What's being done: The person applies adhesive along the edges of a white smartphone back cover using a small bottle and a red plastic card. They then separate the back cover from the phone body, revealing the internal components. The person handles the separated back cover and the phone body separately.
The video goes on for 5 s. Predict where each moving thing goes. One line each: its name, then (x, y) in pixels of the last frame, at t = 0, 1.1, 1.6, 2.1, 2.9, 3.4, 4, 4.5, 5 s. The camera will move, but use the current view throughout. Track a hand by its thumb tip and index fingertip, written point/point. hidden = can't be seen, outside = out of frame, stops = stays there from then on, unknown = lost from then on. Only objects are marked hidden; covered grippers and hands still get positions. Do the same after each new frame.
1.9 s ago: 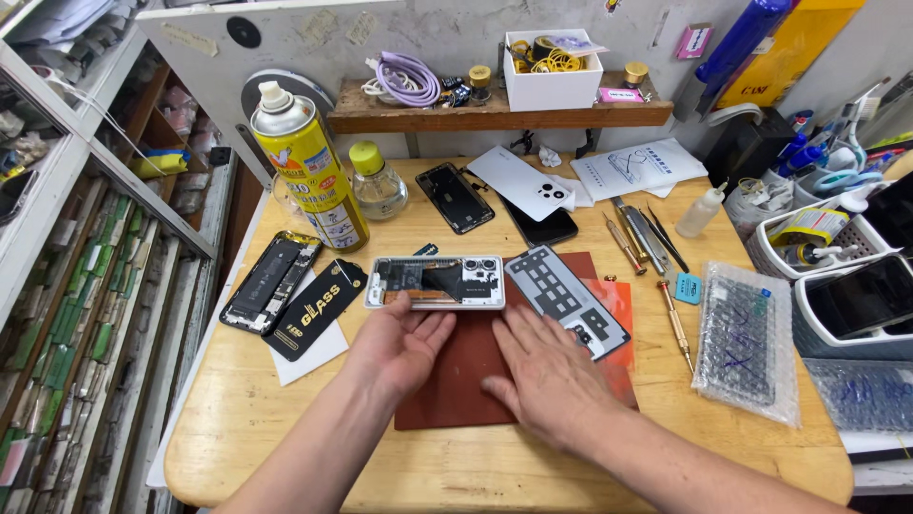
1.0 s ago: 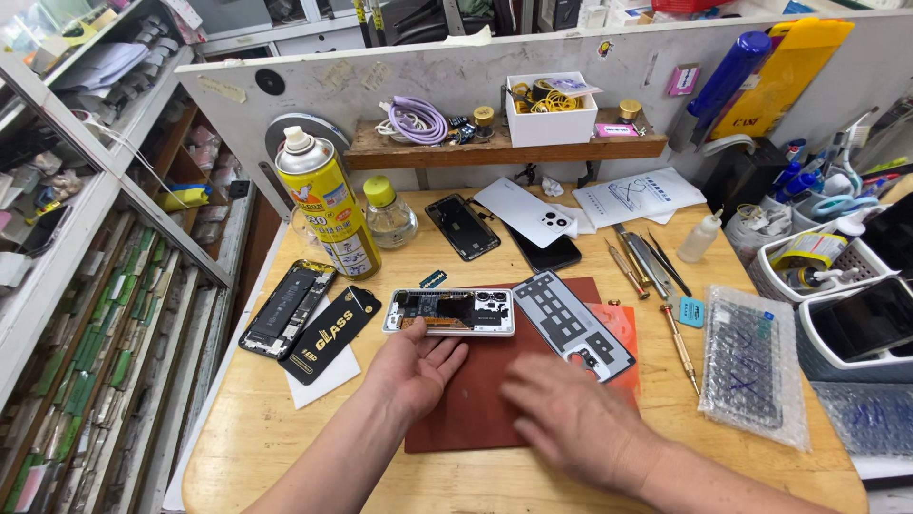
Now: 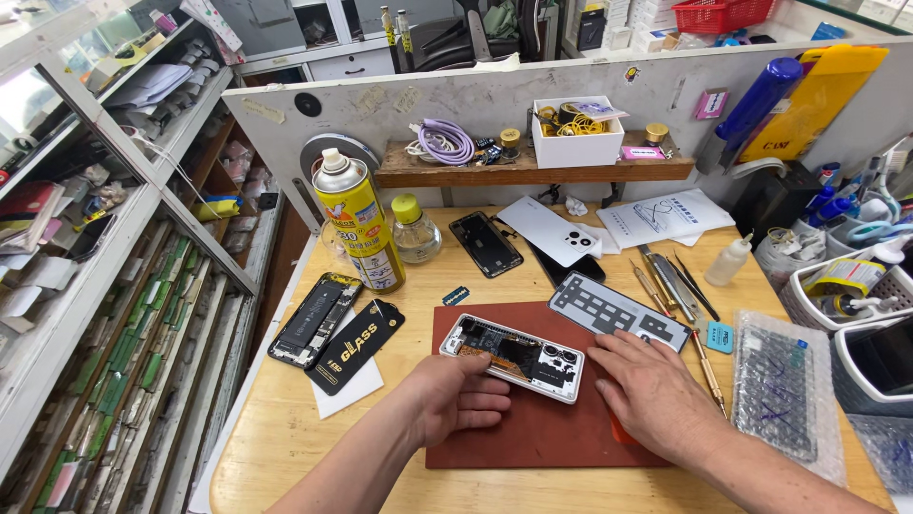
opened white phone body: (512, 357) (503, 360) (514, 350) (514, 350) (514, 350) (514, 350) (531, 361) (542, 353) (534, 354)
left hand: (484, 356)/(497, 375) (490, 359)/(487, 377) (479, 368)/(485, 378) (527, 360)/(520, 361) (548, 387)/(527, 382) (576, 426)/(562, 404) (505, 411)/(517, 327) (537, 395)/(506, 342) (539, 402)/(514, 334)
right hand: (602, 389)/(591, 348) (603, 390)/(592, 349) (606, 389)/(592, 350) (600, 388)/(587, 348) (608, 368)/(602, 346) (606, 359)/(600, 336) (630, 347)/(632, 309) (633, 348)/(634, 316) (609, 335)/(604, 321)

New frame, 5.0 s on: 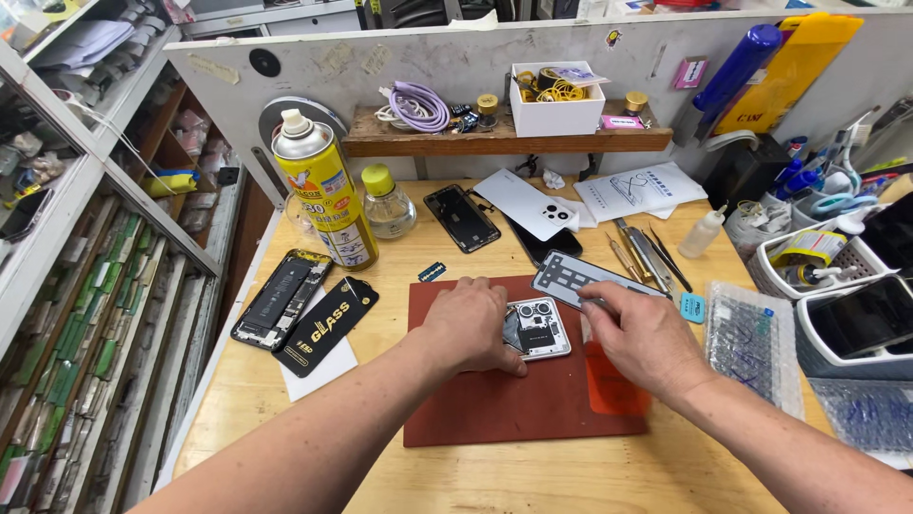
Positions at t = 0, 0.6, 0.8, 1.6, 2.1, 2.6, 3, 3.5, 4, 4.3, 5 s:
glossy white-gray back cover with camera lenses: (524, 203) (524, 203) (524, 203) (523, 201) (528, 285) (466, 271) (473, 256) (508, 278) (504, 270) stops
gray back cover with black pads: (595, 288) (603, 293) (603, 293) (603, 293) (603, 293) (584, 286) (604, 296) (576, 273) (590, 306) (593, 309) (618, 275)
left hand: (519, 376)/(494, 309) (521, 374)/(495, 306) (523, 371)/(495, 307) (526, 379)/(494, 312) (498, 328)/(504, 265) (469, 316)/(444, 278) (475, 302)/(442, 271) (509, 331)/(478, 285) (511, 327)/(480, 289) stops
right hand: (589, 309)/(584, 294) (659, 279)/(662, 261) (640, 257)/(647, 240) (546, 235)/(565, 183) (585, 323)/(572, 220) (587, 308)/(585, 281) (525, 335)/(520, 323) (557, 275)/(551, 251) (534, 272)/(539, 268) (528, 269)/(533, 263) (516, 283)/(522, 270)

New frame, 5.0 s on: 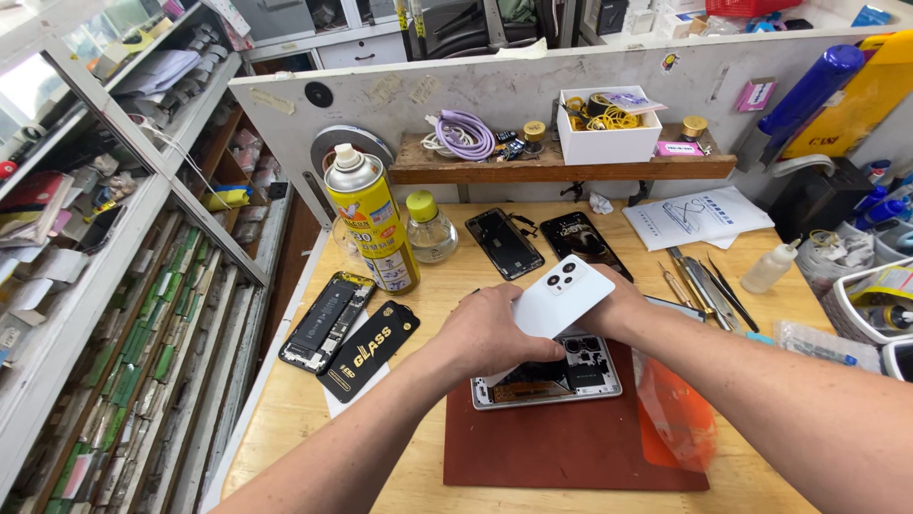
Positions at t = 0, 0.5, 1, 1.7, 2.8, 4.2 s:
glossy white-gray back cover with camera lenses: (551, 304) (550, 303) (544, 298) (515, 275) (524, 335) (551, 362)
gray back cover with black pads: (668, 307) (644, 313) (618, 320) (618, 304) (617, 296) (664, 333)
left hand: (557, 359)/(521, 315) (557, 361)/(515, 315) (550, 354)/(513, 314) (523, 325)/(477, 274) (505, 376)/(496, 295) (540, 411)/(534, 331)
right hand: (556, 310)/(562, 296) (593, 303)/(584, 282) (636, 334)/(613, 287) (640, 317)/(631, 285) (601, 314)/(593, 302) (596, 400)/(590, 302)

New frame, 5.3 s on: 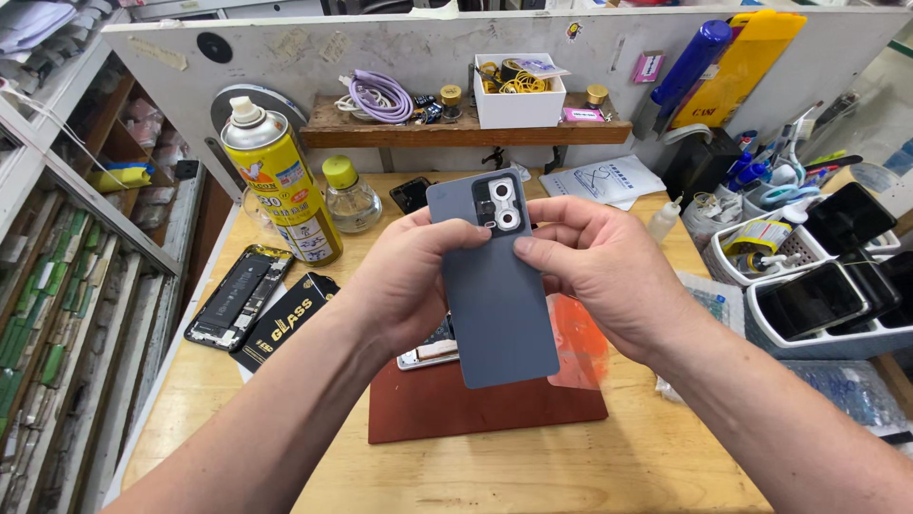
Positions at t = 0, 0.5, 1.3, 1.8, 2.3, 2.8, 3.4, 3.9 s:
opened white phone body: (431, 350) (431, 350) (473, 325) (473, 325) (485, 319) (485, 319) (490, 319) (517, 293)
glossy white-gray back cover with camera lenses: (492, 278) (501, 281) (392, 340) (399, 362) (448, 323) (567, 241) (573, 245) (577, 246)
left hand: (481, 233)/(492, 211) (486, 220)/(501, 209) (399, 290)/(410, 295) (391, 313)/(397, 316) (435, 274)/(445, 271) (446, 275)/(445, 271) (466, 378)/(456, 297) (499, 342)/(475, 279)
right hand: (530, 241)/(514, 218) (536, 236)/(523, 216) (528, 343)/(528, 288) (530, 350)/(530, 312) (487, 332)/(477, 329) (578, 255)/(578, 253) (581, 291)/(580, 267) (533, 307)/(508, 315)

